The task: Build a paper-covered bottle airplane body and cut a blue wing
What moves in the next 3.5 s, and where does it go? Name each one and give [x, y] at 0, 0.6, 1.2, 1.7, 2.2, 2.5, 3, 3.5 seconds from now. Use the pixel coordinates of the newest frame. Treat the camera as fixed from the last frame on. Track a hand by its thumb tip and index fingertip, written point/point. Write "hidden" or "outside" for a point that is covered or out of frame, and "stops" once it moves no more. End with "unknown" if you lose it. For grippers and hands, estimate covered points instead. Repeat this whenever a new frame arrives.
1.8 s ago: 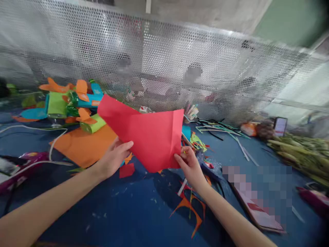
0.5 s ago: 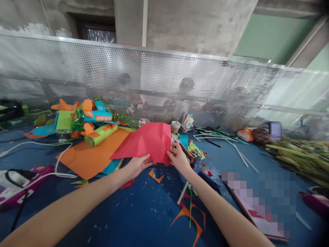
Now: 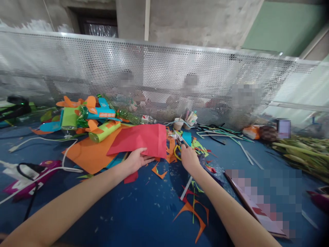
red paper sheet: [141, 141] [140, 135] [139, 130] [134, 125] [137, 128] stops
scissors with yellow and red handles: [178, 148] [182, 150] [178, 151] [169, 161] [168, 159] stops
left hand: [148, 150]/[149, 147] [144, 144]/[146, 141] [142, 139]/[144, 136] [141, 135]/[144, 131] [145, 138]/[146, 132] stops
right hand: [183, 153]/[181, 150] [178, 153]/[182, 158] [174, 140]/[170, 152] [163, 156]/[161, 167] [163, 155]/[160, 165] [163, 155]/[160, 166] [163, 152]/[162, 165] [163, 153]/[165, 165]

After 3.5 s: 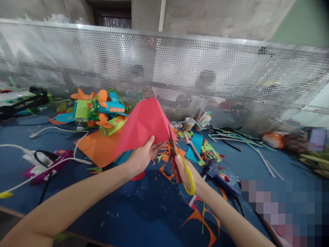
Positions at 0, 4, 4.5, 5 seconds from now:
red paper sheet: [147, 126] [155, 130] [153, 131] [159, 136]
scissors with yellow and red handles: [177, 161] [181, 159] [182, 160] [184, 160]
left hand: [156, 136]/[157, 129] [162, 144]/[169, 142] [164, 145]/[170, 145] [166, 149]/[174, 150]
right hand: [173, 155]/[174, 167] [177, 153]/[177, 167] [177, 153]/[172, 168] [181, 151]/[169, 162]

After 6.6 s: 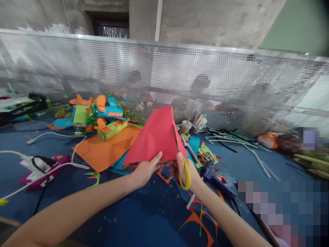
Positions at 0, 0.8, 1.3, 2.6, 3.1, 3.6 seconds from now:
red paper sheet: [155, 137] [160, 144] [159, 144] [158, 146] stops
scissors with yellow and red handles: [180, 160] [185, 161] [186, 162] hidden [187, 160] [187, 160]
left hand: [163, 153]/[170, 154] [165, 159]/[174, 161] [165, 158]/[174, 163] [167, 160]/[175, 167] stops
right hand: [176, 153]/[172, 168] [180, 150]/[173, 150] [181, 151]/[170, 162] unknown

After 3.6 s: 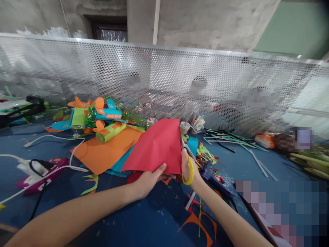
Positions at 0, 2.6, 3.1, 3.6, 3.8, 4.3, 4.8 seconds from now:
red paper sheet: [158, 149] [165, 154] [163, 154] [156, 126] [153, 116] [151, 133] [147, 128]
scissors with yellow and red handles: [186, 161] [192, 158] [192, 157] [183, 152] [183, 156] [181, 157] [176, 158]
left hand: [166, 163]/[174, 170] [170, 170]/[178, 177] [169, 169]/[177, 175] unknown
right hand: [182, 148]/[171, 154] [189, 145]/[177, 149] [188, 145]/[179, 148] [180, 152]/[183, 157] [182, 155]/[187, 154] [182, 157]/[187, 156] [179, 159]/[180, 154]

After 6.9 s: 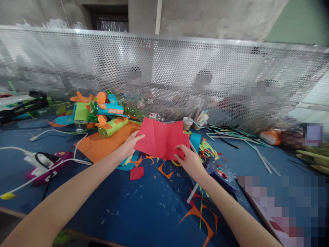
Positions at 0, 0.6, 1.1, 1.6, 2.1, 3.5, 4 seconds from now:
red paper sheet: [162, 139] [165, 136] [165, 138] [161, 138] [159, 136] [151, 142] [152, 141]
left hand: [145, 135]/[146, 131] [145, 139]/[143, 127] [144, 136]/[145, 131] [142, 135]/[143, 131] [134, 137]/[138, 133] [133, 134]/[135, 137] [156, 165]/[153, 155]

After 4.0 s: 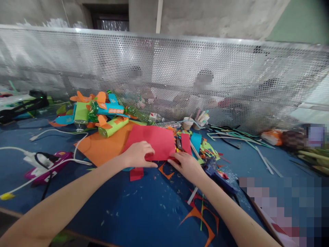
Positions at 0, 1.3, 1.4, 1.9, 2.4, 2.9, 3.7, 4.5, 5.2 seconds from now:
red paper sheet: [152, 141] [150, 153] [150, 153] [151, 152] [152, 151] [153, 151] [148, 150] [151, 152] [150, 153]
left hand: [156, 166]/[153, 155] [133, 161]/[131, 164] [134, 159]/[131, 163] [131, 159]/[127, 159] [133, 156]/[129, 155] [136, 156]/[142, 156] [145, 172]/[151, 167] [135, 158]/[132, 165] [130, 150]/[122, 161]
right hand: [170, 160]/[170, 158] [162, 168]/[165, 170] [162, 167]/[165, 168] [163, 166]/[166, 165] [165, 161]/[168, 160] [165, 161]/[168, 162] [156, 175]/[152, 169] [167, 169]/[171, 177] [172, 169]/[177, 178]

